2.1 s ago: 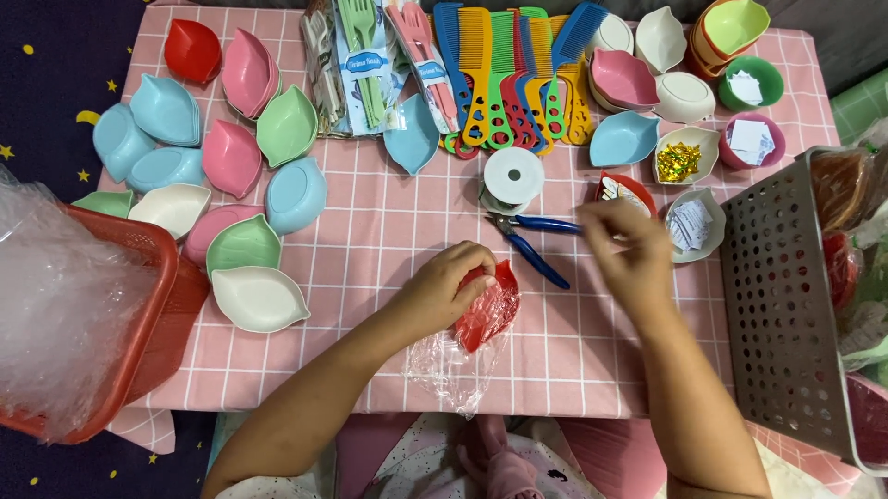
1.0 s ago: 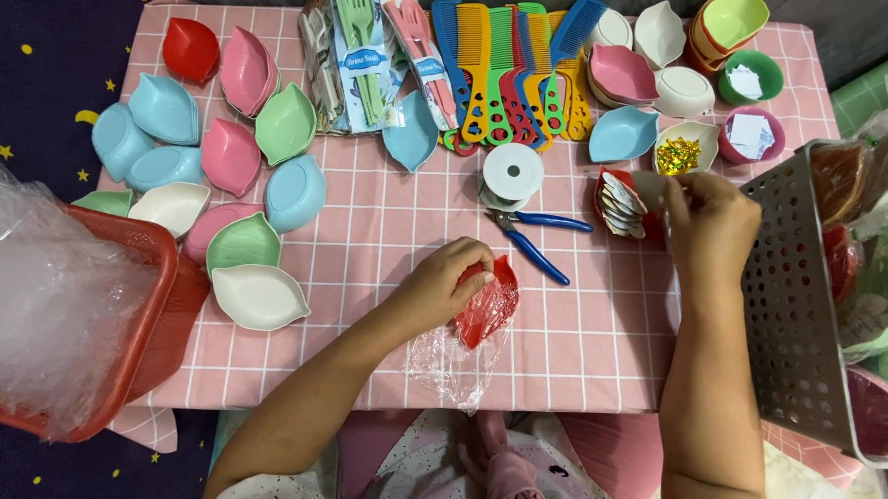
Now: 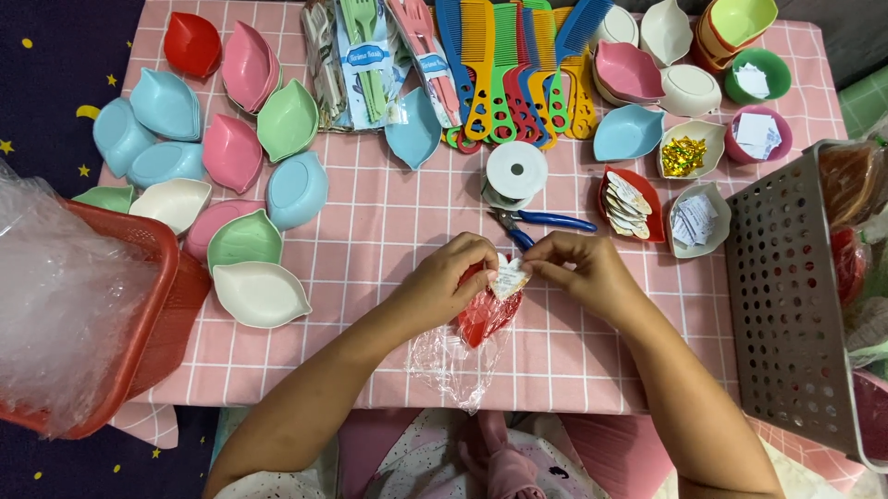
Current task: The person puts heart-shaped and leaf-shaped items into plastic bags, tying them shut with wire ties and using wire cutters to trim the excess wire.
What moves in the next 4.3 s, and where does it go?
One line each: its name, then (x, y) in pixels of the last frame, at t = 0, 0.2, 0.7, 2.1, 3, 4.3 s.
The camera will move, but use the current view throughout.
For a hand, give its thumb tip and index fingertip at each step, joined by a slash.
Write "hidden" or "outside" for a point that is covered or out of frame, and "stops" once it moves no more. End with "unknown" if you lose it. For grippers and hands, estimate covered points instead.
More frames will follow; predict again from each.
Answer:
red leaf-shaped dish: (488, 308) (484, 309) (483, 310) (473, 317) (484, 304) (476, 336)
clear plastic bag: (462, 349) (456, 349) (455, 349) (468, 314) (490, 288) (483, 319)
white heart-shaped tag: (508, 277) (498, 290) (487, 303) (470, 317) (484, 300) (473, 334)
left hand: (493, 274)/(493, 274) (493, 274)/(492, 276) (491, 273)/(492, 274) (468, 249)/(473, 253) (495, 263)/(500, 264) (488, 271)/(497, 289)
right hand: (525, 268)/(518, 262) (509, 274)/(507, 273) (502, 279)/(511, 295) (501, 287)/(497, 268) (514, 270)/(535, 213) (511, 273)/(508, 270)

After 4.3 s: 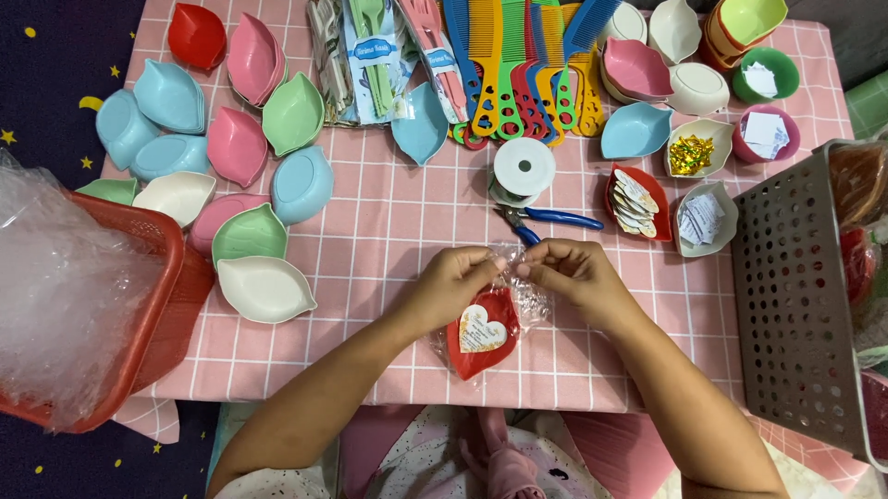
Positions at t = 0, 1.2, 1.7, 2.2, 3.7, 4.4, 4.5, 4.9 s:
red leaf-shaped dish: (483, 333) (537, 265) (540, 255) (535, 256) (542, 269) (539, 260) (543, 256) (529, 264)
clear plastic bag: (490, 316) (546, 258) (548, 249) (543, 252) (550, 261) (547, 254) (550, 252) (538, 256)
white heart-shaped tag: (480, 331) (526, 265) (529, 258) (524, 260) (532, 272) (528, 264) (532, 260) (516, 268)
left hand: (496, 268)/(505, 286) (478, 247)/(483, 249) (534, 302)/(514, 225) (531, 310)/(506, 216) (511, 256)/(529, 279) (493, 252)/(507, 251) (483, 239)/(511, 249) (538, 305)/(501, 216)
right hand: (518, 270)/(515, 267) (609, 208)/(612, 207) (614, 206)/(619, 207) (609, 203)/(615, 206) (607, 208)/(615, 207) (599, 203)/(606, 206) (604, 200)/(611, 204) (590, 212)/(597, 214)

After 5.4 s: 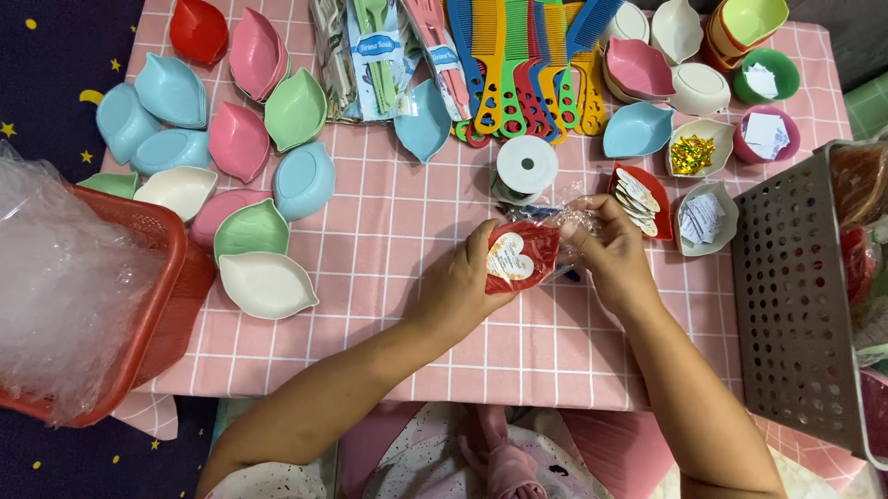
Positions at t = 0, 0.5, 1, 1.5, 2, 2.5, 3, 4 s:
red leaf-shaped dish: (520, 256) (527, 254) (501, 310) (509, 322) (499, 328) (505, 326) (498, 327) (492, 340)
clear plastic bag: (537, 247) (541, 237) (505, 292) (509, 305) (507, 311) (511, 315) (506, 314) (504, 322)
white heart-shaped tag: (508, 258) (519, 258) (496, 307) (504, 320) (494, 326) (501, 323) (491, 326) (489, 337)
left hand: (521, 289)/(499, 219) (527, 284)/(504, 227) (504, 247)/(512, 249) (513, 249)/(515, 254) (514, 250)/(521, 250) (527, 270)/(518, 263) (514, 262)/(513, 257) (517, 265)/(512, 261)
right hand: (558, 230)/(573, 208) (550, 235)/(571, 202) (515, 265)/(519, 242) (524, 263)/(526, 258) (526, 269)/(526, 260) (523, 261)/(525, 255) (530, 258)/(537, 263) (528, 276)/(526, 270)

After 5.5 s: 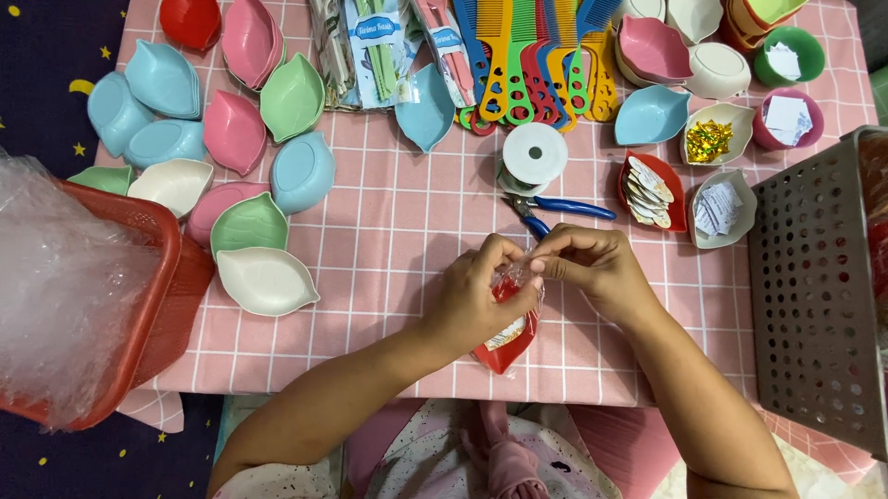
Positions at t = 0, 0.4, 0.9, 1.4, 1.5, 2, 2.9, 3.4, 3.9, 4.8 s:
red leaf-shaped dish: (508, 333) (503, 328) (540, 318) (529, 301) (533, 298) (539, 288) (528, 295) (475, 270) (475, 268) (492, 286)
clear plastic bag: (511, 320) (506, 317) (535, 312) (525, 298) (528, 297) (531, 287) (523, 289) (473, 270) (472, 271) (487, 288)
white heart-shaped tag: (506, 331) (499, 322) (537, 318) (524, 301) (528, 302) (527, 302) (525, 300) (472, 275) (471, 271) (490, 288)
blue-handled wire cutters: (542, 212) (542, 212) (542, 212) (542, 212) (542, 212) (542, 212) (542, 212) (542, 212) (559, 245) (576, 225)
left hand: (532, 284)/(516, 265) (517, 262)/(512, 258) (520, 266)/(525, 229) (505, 249)/(512, 238) (507, 247)/(514, 236) (515, 248)/(524, 235) (506, 236)/(517, 230) (469, 205)/(476, 205) (475, 210)/(481, 202) (512, 223)/(516, 218)
right hand: (529, 267)/(527, 261) (533, 254)/(526, 245) (523, 257)/(526, 259) (514, 270)/(510, 243) (508, 280)/(517, 244) (511, 280)/(529, 255) (527, 247)/(530, 239) (551, 270)/(573, 200) (563, 277)/(558, 224) (600, 235)/(550, 224)

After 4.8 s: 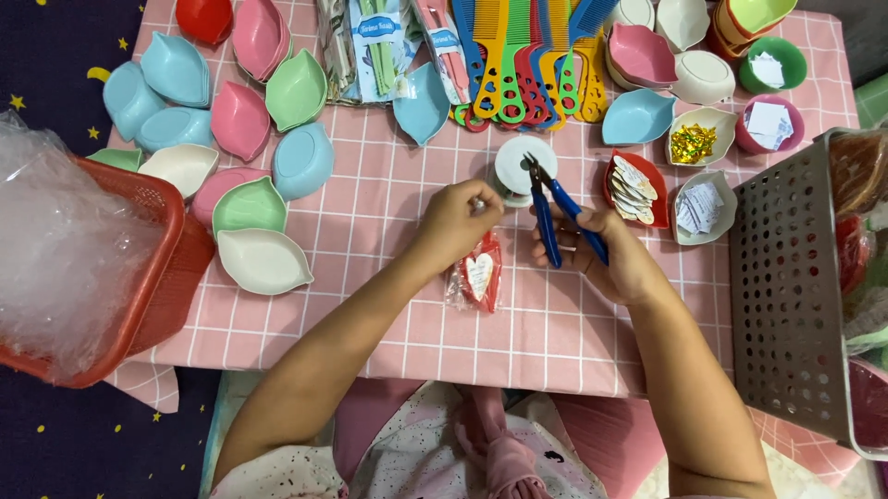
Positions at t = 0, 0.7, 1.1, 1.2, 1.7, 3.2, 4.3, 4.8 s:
red leaf-shaped dish: (480, 273) (446, 264) (455, 264) (453, 263) (449, 266) (448, 267) (448, 250) (443, 252)
clear plastic bag: (476, 274) (441, 265) (449, 265) (447, 263) (448, 266) (444, 267) (445, 254) (442, 253)
white heart-shaped tag: (479, 274) (443, 269) (452, 268) (450, 267) (448, 273) (445, 271) (445, 256) (440, 252)
blue-handled wire cutters: (554, 205) (526, 227) (524, 226) (523, 230) (516, 226) (505, 226) (506, 223) (518, 221)
short wire tie: hidden hidden hidden hidden (477, 199) (471, 201) (458, 190) (462, 180)
left hand: (501, 212)/(505, 208) (473, 211)/(478, 213) (478, 212)/(483, 209) (472, 209)/(481, 208) (472, 211)/(482, 211) (467, 215)/(471, 216) (452, 200)/(456, 200) (453, 197)/(464, 193)
right hand: (582, 223)/(537, 214) (547, 249)/(521, 260) (545, 247)/(523, 258) (541, 249)/(520, 260) (529, 248)/(517, 262) (510, 254)/(510, 245) (510, 250)/(510, 244) (528, 255)/(536, 208)

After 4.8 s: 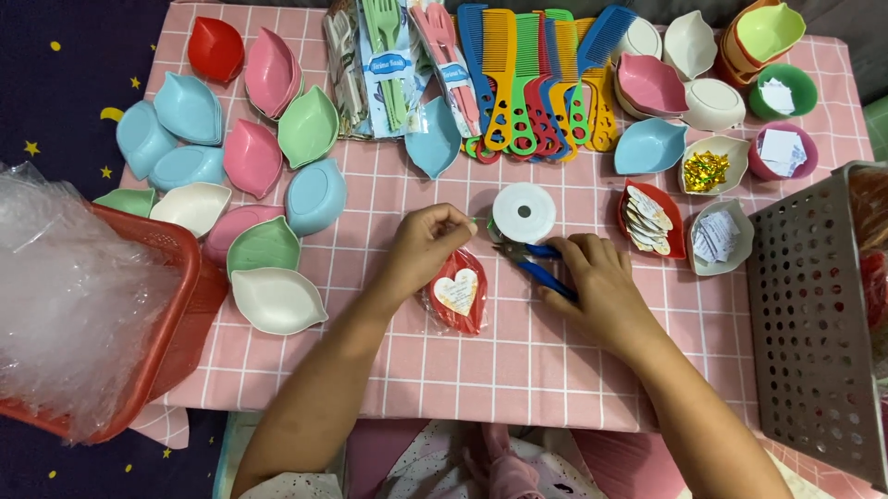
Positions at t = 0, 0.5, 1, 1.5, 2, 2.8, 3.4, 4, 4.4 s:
red leaf-shaped dish: (458, 291) (488, 326) (504, 340) (506, 325) (516, 329) (513, 327) (531, 311) (526, 327) (528, 320)
clear plastic bag: (457, 292) (489, 325) (503, 336) (504, 318) (515, 324) (512, 323) (527, 310) (525, 323) (525, 320)
white heart-shaped tag: (455, 291) (487, 323) (503, 340) (504, 325) (515, 329) (513, 329) (528, 315) (525, 328) (527, 322)
short wire tie: (476, 219) (517, 261) (537, 281) (536, 275) (515, 282) (515, 277) (518, 270) (523, 278) (522, 270)
left hand: (467, 236)/(478, 231) (510, 272)/(517, 268) (519, 276)/(537, 284) (503, 274)/(530, 267) (513, 274)/(520, 260) (512, 273)/(521, 263) (512, 273)/(522, 256) (517, 277)/(527, 269) (515, 273)/(525, 259)
right hand: (543, 290)/(549, 241) (551, 279)/(554, 232) (545, 281)/(543, 278) (549, 277)/(548, 278) (525, 286)/(525, 283) (518, 285)/(524, 284) (522, 277)/(523, 277) (527, 273)/(528, 265) (527, 270)/(524, 266)

